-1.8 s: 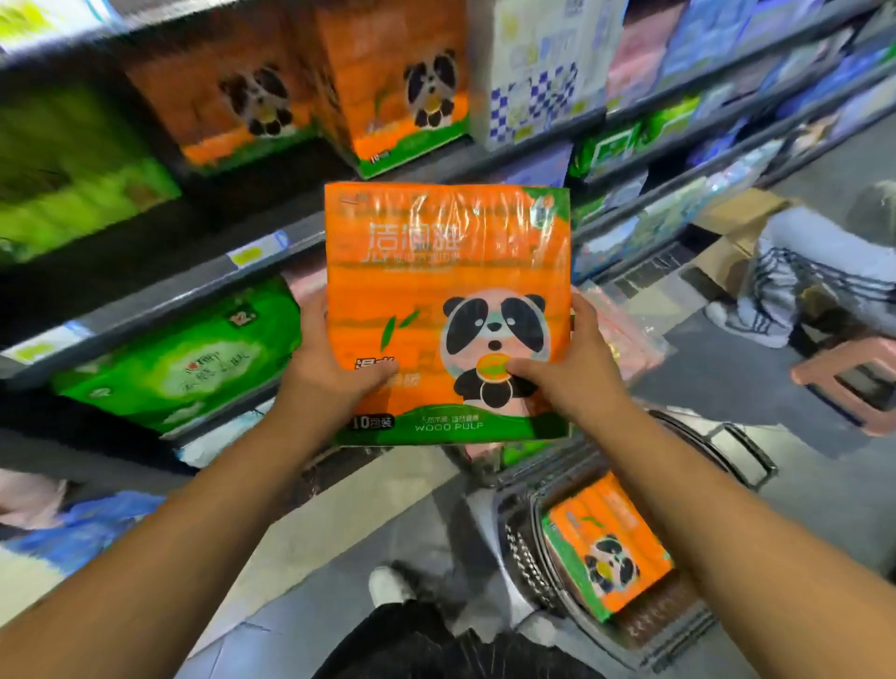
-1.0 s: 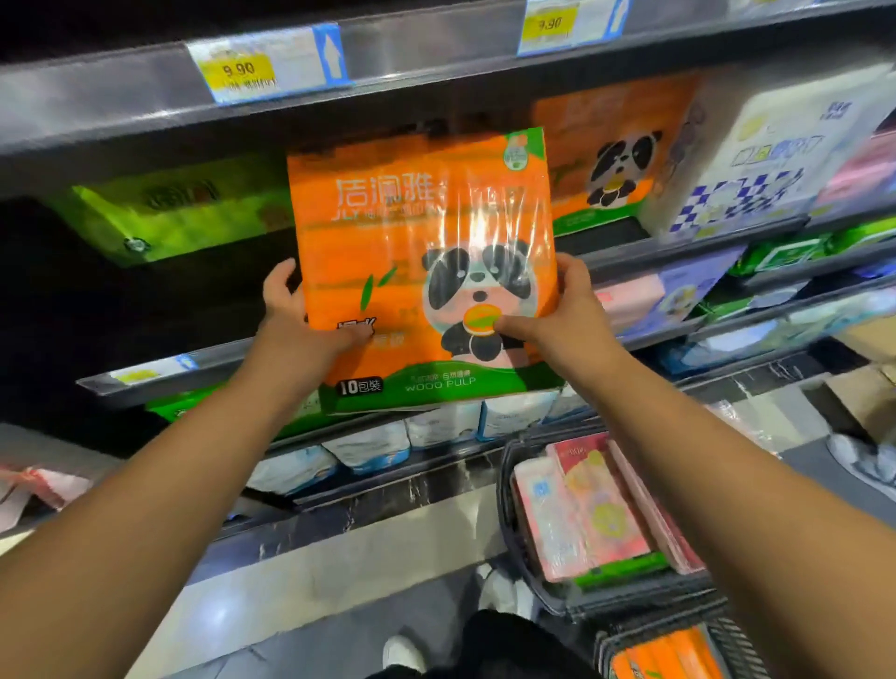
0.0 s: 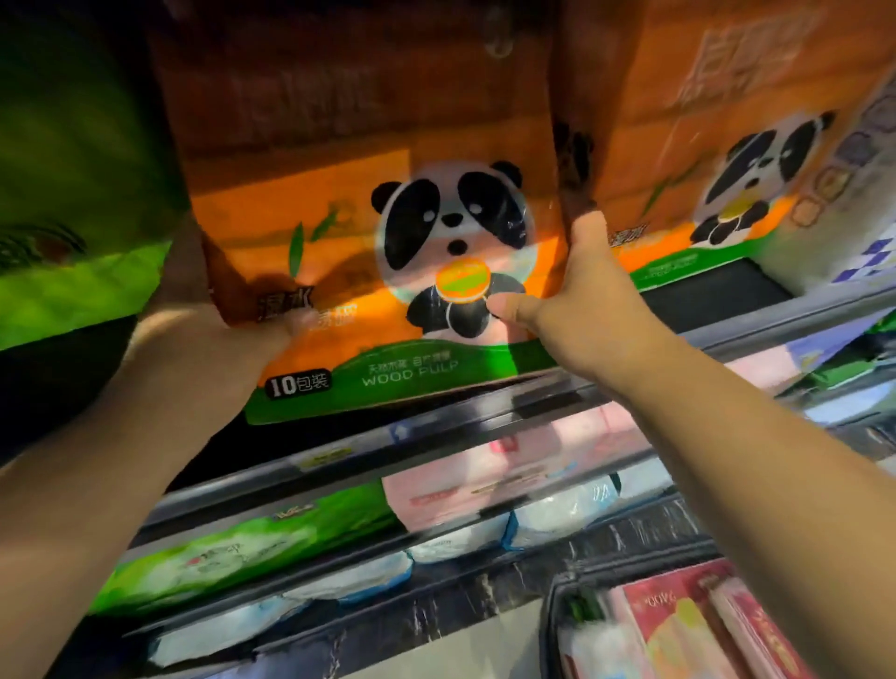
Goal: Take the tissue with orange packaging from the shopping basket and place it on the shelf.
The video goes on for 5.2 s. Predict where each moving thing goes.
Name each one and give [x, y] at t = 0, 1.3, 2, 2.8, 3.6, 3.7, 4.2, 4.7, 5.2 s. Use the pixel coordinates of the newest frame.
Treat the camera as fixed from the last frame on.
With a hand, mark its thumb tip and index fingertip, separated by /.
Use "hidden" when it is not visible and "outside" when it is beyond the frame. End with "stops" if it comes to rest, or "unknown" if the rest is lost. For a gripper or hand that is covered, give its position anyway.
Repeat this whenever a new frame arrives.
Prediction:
orange panda tissue pack: [385, 210] [381, 171] [375, 149] [420, 210] stops
left hand: [315, 304]/[254, 217] [340, 305]/[245, 192] [317, 283]/[251, 189] [360, 345]/[336, 257] outside outside outside outside outside
right hand: [486, 295]/[539, 241] [465, 286]/[457, 250] [441, 286]/[414, 213] [452, 323]/[466, 264] outside outside outside outside outside

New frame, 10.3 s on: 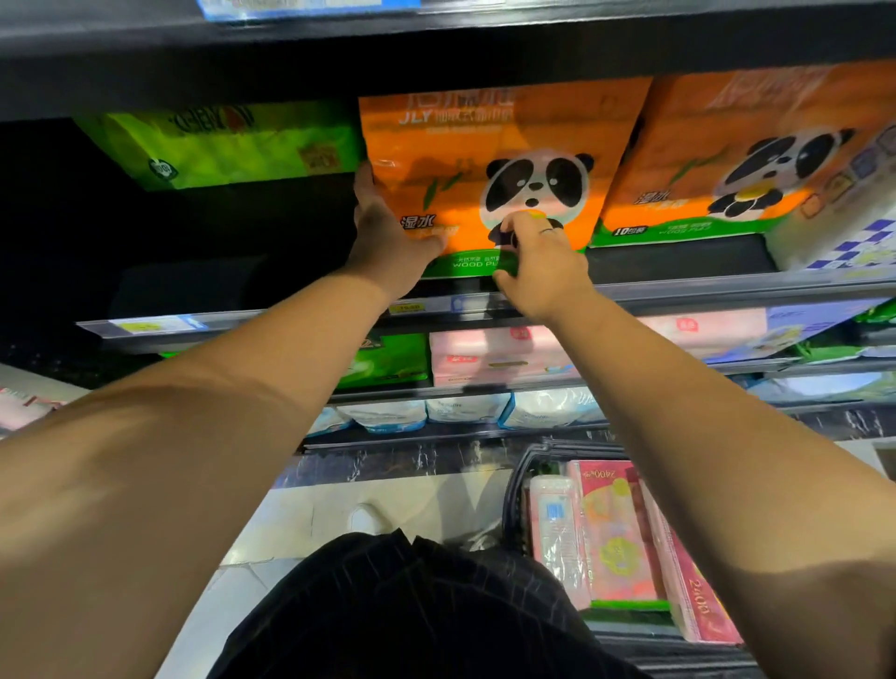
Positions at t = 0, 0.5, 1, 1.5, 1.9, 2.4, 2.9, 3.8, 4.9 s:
left hand: [444, 234]/[373, 164] [443, 237]/[385, 160] [429, 276]/[402, 197] [455, 448]/[493, 371] [503, 678]/[595, 629] outside outside outside/[615, 657] outside/[652, 678]
right hand: [495, 271]/[502, 231] [499, 255]/[519, 196] [511, 288]/[529, 240] [529, 465]/[583, 421] outside outside outside outside outside

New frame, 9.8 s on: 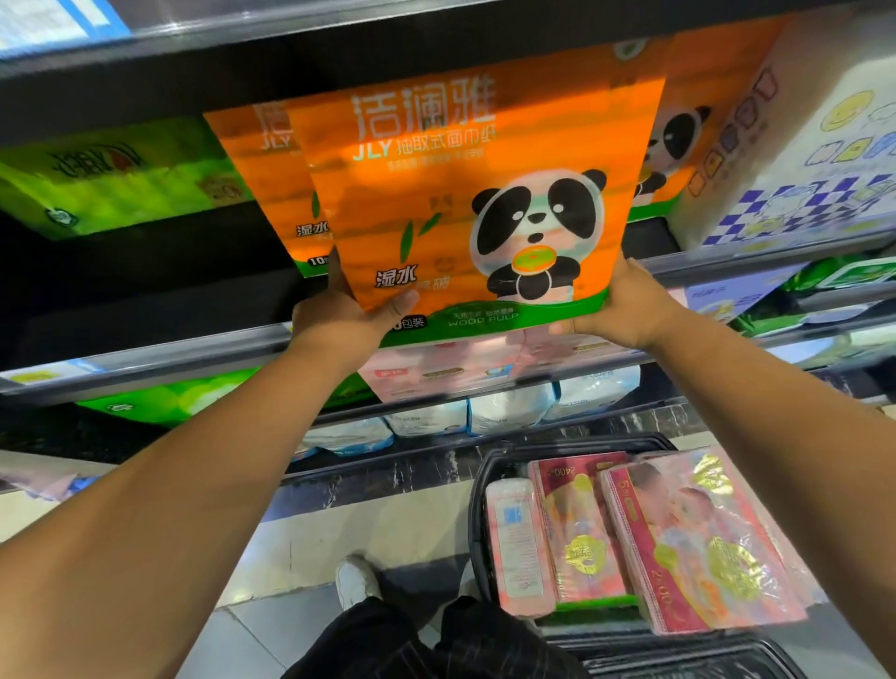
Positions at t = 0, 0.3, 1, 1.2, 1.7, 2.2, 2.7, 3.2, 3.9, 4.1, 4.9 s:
orange panda tissue pack: [476, 196] [474, 190] [466, 187] [470, 186] [473, 196] [464, 223] [466, 267] [496, 211] [506, 218] [506, 208] [493, 190]
left hand: [426, 281]/[356, 252] [415, 282]/[350, 243] [417, 269]/[354, 246] [422, 268]/[363, 246] [420, 293]/[340, 235] [392, 241]/[290, 157] [379, 289]/[274, 209] [369, 285]/[213, 134] [415, 241]/[329, 159] [423, 206]/[346, 127] [424, 136]/[380, 172]
right hand: [539, 329]/[568, 251] [548, 311]/[571, 241] [550, 288]/[582, 246] [549, 284]/[584, 243] [541, 314]/[569, 232] [549, 233]/[609, 144] [568, 268]/[644, 163] [761, 92]/[760, 63] [669, 148]/[705, 109] [681, 111]/[697, 89] [586, 136]/[634, 96]

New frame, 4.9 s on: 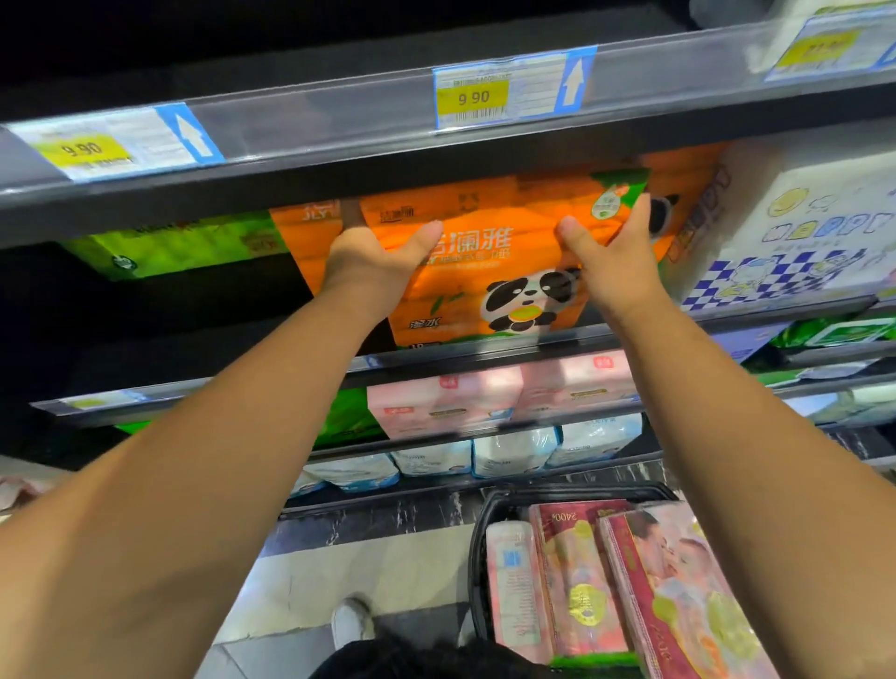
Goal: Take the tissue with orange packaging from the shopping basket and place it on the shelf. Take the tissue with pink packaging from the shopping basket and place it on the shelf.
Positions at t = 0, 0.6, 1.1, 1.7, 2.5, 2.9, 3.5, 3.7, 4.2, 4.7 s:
orange panda tissue pack: [490, 255] [498, 262] [487, 275] stops
pink baby-print tissue pack: [686, 595] [686, 595] [686, 595] [686, 595] [704, 595] [694, 593] [683, 586] [664, 587] [559, 584] [340, 546]
left hand: [431, 217]/[394, 242] [418, 297]/[365, 235] [415, 440]/[407, 362] [513, 647]/[555, 574] [667, 557]/[687, 506] [669, 554]/[675, 508] [646, 544]/[640, 463] [604, 535]/[601, 456] [464, 574]/[435, 469] [204, 581]/[144, 457]
right hand: [565, 218]/[605, 187] [534, 276]/[610, 231] [495, 450]/[570, 404] outside [688, 628]/outside [682, 622]/[737, 670] [685, 650]/outside [684, 661]/[788, 673] [610, 676]/[715, 595] [404, 644]/[519, 518]

